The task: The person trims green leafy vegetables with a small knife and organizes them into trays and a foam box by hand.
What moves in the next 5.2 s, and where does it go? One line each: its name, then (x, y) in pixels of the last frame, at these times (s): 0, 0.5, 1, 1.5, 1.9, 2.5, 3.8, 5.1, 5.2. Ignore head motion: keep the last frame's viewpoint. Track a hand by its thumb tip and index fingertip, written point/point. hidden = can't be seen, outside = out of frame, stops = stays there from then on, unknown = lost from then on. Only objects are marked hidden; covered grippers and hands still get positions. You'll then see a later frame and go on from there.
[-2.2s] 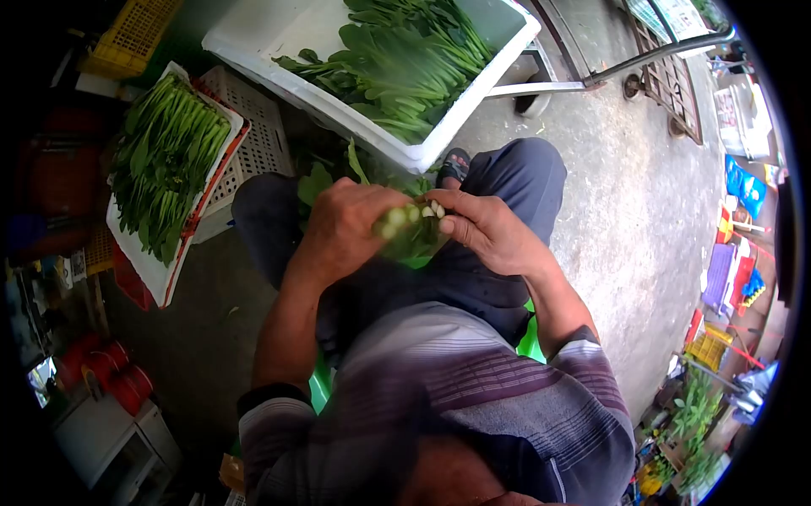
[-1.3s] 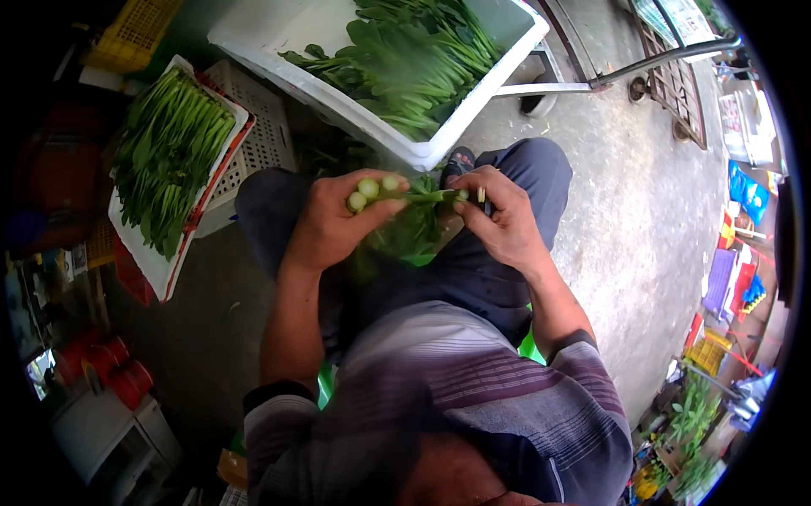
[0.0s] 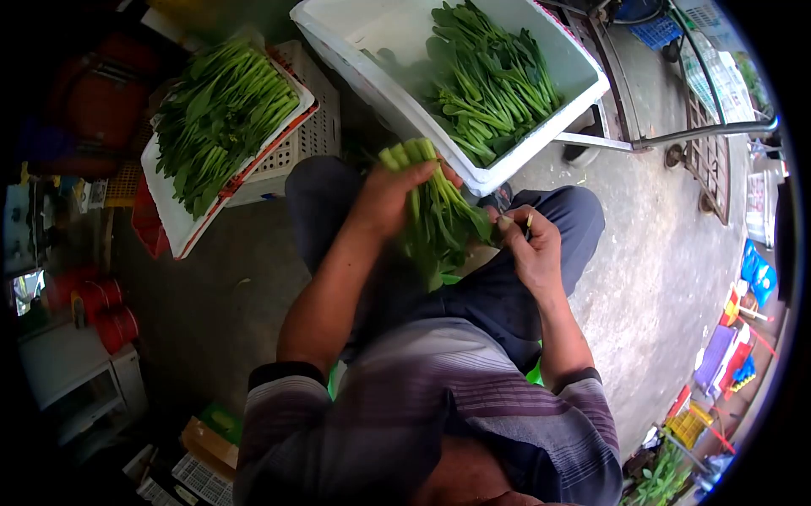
red and black utility knife: (527, 228) (520, 227) (453, 226) (437, 217) (447, 217) (443, 219) (447, 217) (435, 217) (437, 219)
small bunch of choy sum: (433, 206) (279, 141) (196, 64) (217, 59) (220, 57) (219, 54) (229, 51) stops
left hand: (428, 165)/(440, 158) (272, 107)/(277, 98) (203, 46)/(204, 36) (236, 52)/(229, 47) (251, 52)/(230, 49) (248, 42)/(235, 38) (256, 32)/(234, 38) (221, 61)/(212, 60) (222, 58)/(211, 59)
right hand: (505, 224)/(500, 219) (496, 223)/(492, 220) (438, 232)/(436, 230) (422, 222)/(426, 222) (432, 221)/(434, 220) (429, 222)/(433, 220) (433, 223)/(435, 220) (424, 221)/(426, 221) (424, 222)/(428, 221)

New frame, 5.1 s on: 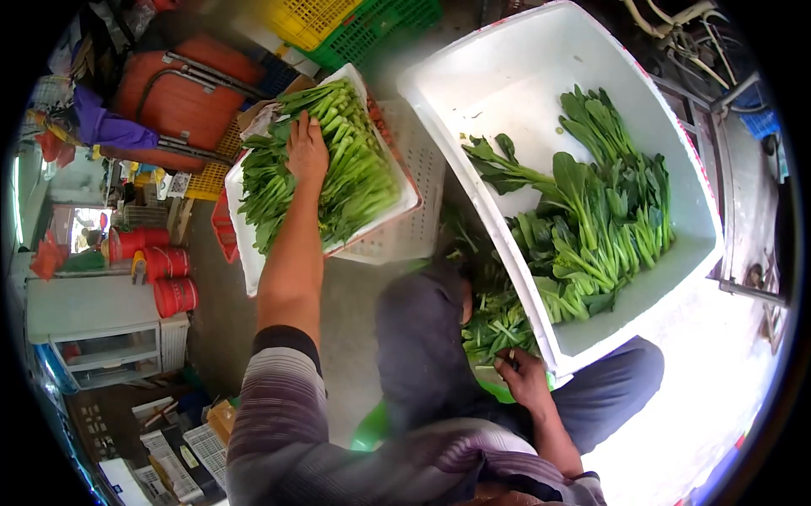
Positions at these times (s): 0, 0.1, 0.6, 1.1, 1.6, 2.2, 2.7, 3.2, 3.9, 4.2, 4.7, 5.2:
red and black utility knife: (509, 361) (510, 363) (503, 374) (497, 374) hidden hidden hidden hidden (539, 440) (585, 435) (617, 420) (610, 425)
handful of leafy choy sum stalks: hidden hidden hidden (616, 224) (593, 230) (571, 204) (580, 212) (510, 354) (498, 376) (528, 153) (510, 168) (571, 170)
left hand: (313, 120)/(303, 110) (313, 117)/(302, 108) (320, 130)/(297, 117) (498, 201)/(493, 188) (598, 284)/(601, 279) (583, 238)/(594, 225) (626, 204)/(616, 188) (530, 323)/(551, 297) (492, 338)/(505, 322) (576, 158)/(566, 131) (530, 182)/(534, 174) (614, 188)/(612, 162)
right hand: (497, 365)/(500, 359) (497, 367)/(502, 360) (507, 369)/(497, 373) (488, 382)/(493, 366) (474, 391)/(476, 372) (475, 388)/(478, 370) (474, 389)/(476, 371) (490, 417)/(490, 404) (532, 427)/(526, 418) (594, 427)/(581, 412) (621, 429)/(604, 407) (641, 412)/(607, 396)

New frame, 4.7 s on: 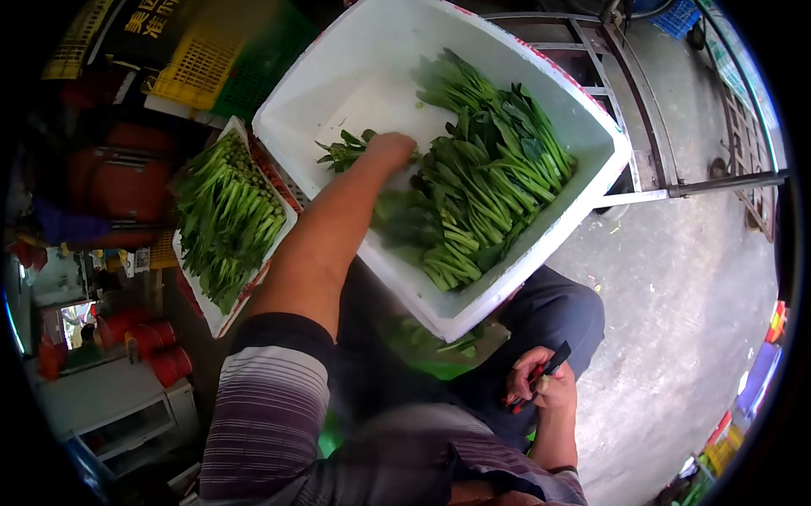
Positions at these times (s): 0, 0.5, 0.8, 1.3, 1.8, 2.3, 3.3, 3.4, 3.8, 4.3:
red and black utility knife: (539, 376) (531, 383) (533, 389) (474, 346) (443, 358) (428, 351) (383, 352) (381, 352) (371, 357) (402, 364)
handful of leafy choy sum stalks: (380, 158) (369, 144) (355, 234) (404, 375) (401, 343) (392, 325) (222, 277) (222, 279) (219, 282) (220, 291)
left hand: (401, 164)/(405, 155) (411, 141)/(406, 117) (369, 206)/(369, 184) (406, 362)/(424, 333) (391, 310)/(397, 299) (377, 333)/(386, 310) (223, 255)/(208, 247) (223, 259)/(208, 249) (216, 259)/(202, 248) (205, 276)/(192, 270)
right hand: (545, 386)/(519, 364) (566, 363)/(515, 352) (527, 372)/(518, 354) (438, 351)/(441, 338) (424, 366)/(434, 337) (398, 358)/(403, 334) (362, 349)/(373, 328) (362, 348)/(371, 331) (353, 356)/(362, 339) (384, 364)/(390, 348)

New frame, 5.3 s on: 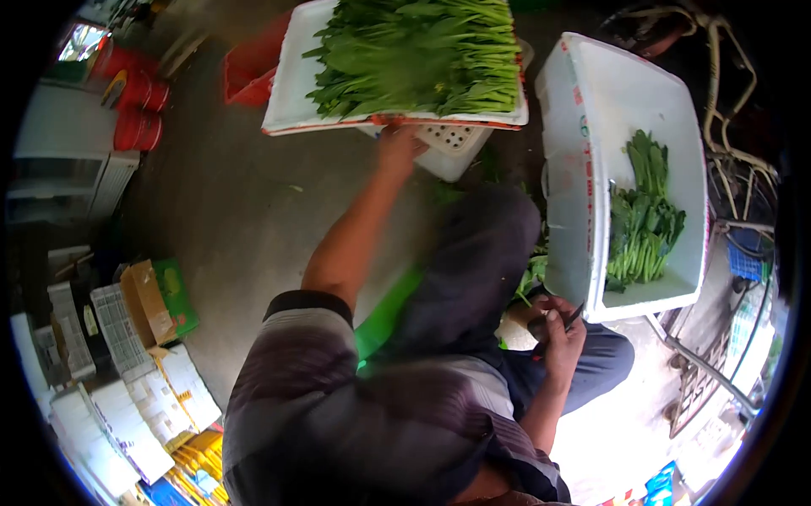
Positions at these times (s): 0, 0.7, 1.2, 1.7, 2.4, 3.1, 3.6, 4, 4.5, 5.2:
red and black utility knife: (569, 321) (564, 325) (565, 329) (564, 335) (628, 376) (649, 366) (653, 361) (646, 367) (632, 367) (636, 396)
thick bunch of choy sum: (648, 162) (648, 162) (648, 162) (648, 162) (648, 162) (645, 167) (641, 175) (639, 143) (681, 228) (615, 307)
white foam tray of greens: (399, 61) (399, 59) (399, 82) (399, 104) (404, 79) stops
white perforated plastic crate: (446, 142) (446, 143) (450, 170) (447, 188) (497, 114) stops
left hand: (413, 125)/(408, 121) (418, 121)/(411, 121) (414, 153)/(406, 149) (406, 185)/(390, 177) (674, 210)/(682, 190) (638, 174)/(664, 166) (640, 176)/(653, 170) (637, 146)/(640, 132) (677, 249)/(685, 223) (602, 333)/(621, 300)
right hand: (551, 310)/(552, 300) (544, 315)/(548, 304) (550, 320)/(552, 309) (547, 323)/(550, 313) (652, 375)/(653, 355) (655, 380)/(654, 357) (659, 375)/(659, 351) (656, 376)/(653, 348) (653, 365)/(646, 337) (630, 400)/(650, 373)

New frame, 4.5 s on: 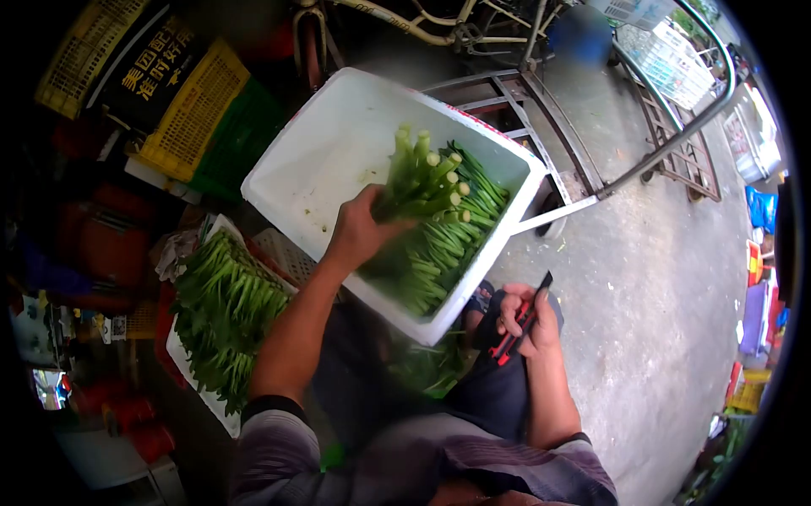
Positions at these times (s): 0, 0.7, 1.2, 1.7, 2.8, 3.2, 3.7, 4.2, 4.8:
red and black utility knife: (523, 319) (482, 383) (486, 386) (485, 396) (543, 371) (476, 382) (471, 388) stops
thick bunch of choy sum: (413, 187) (419, 325) (430, 336) (421, 319) (426, 331) (420, 330) (422, 334) stops
left hand: (408, 222)/(392, 193) (409, 362)/(392, 330) (413, 369)/(405, 338) (421, 366)/(420, 327) (414, 365)/(398, 340) (408, 364)/(392, 339) (411, 370)/(394, 345) stops
right hand: (546, 288)/(507, 283) (472, 396)/(474, 353) (474, 402)/(477, 361) (476, 417)/(488, 375) (508, 365)/(513, 359) (467, 405)/(475, 363) (457, 399)/(467, 365) (455, 401)/(465, 366) (455, 401)/(456, 373)

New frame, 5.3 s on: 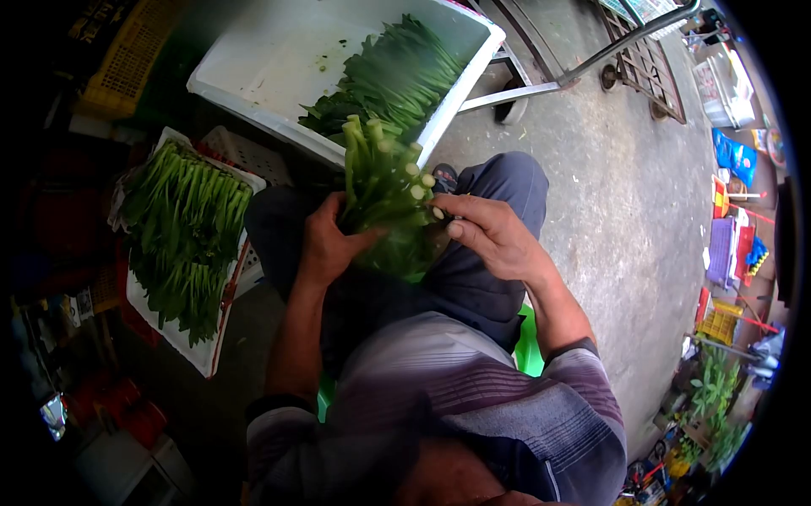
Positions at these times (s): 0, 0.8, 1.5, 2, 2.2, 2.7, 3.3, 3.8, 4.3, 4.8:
red and black utility knife: (447, 218) (460, 209) (462, 210) (462, 220) (462, 222) (462, 224) (460, 221) (462, 202) stops
thick bunch of choy sum: (385, 192) (395, 200) (397, 205) (397, 208) (397, 209) (399, 213) (397, 212) (399, 215) stops
left hand: (383, 227)/(362, 199) (387, 235)/(368, 205) (384, 243)/(368, 210) (384, 241)/(367, 211) (384, 241)/(366, 210) (376, 240)/(363, 209) (376, 241)/(363, 209) (383, 240)/(364, 209) (385, 246)/(368, 213) (383, 246)/(371, 214)
right hand: (448, 230)/(435, 204) (457, 225)/(447, 186) (461, 230)/(454, 189) (461, 239)/(452, 199) (460, 242)/(451, 200) (461, 241)/(450, 202) (463, 236)/(447, 203) (465, 219)/(453, 180) (461, 221)/(452, 185) (460, 221)/(452, 188)

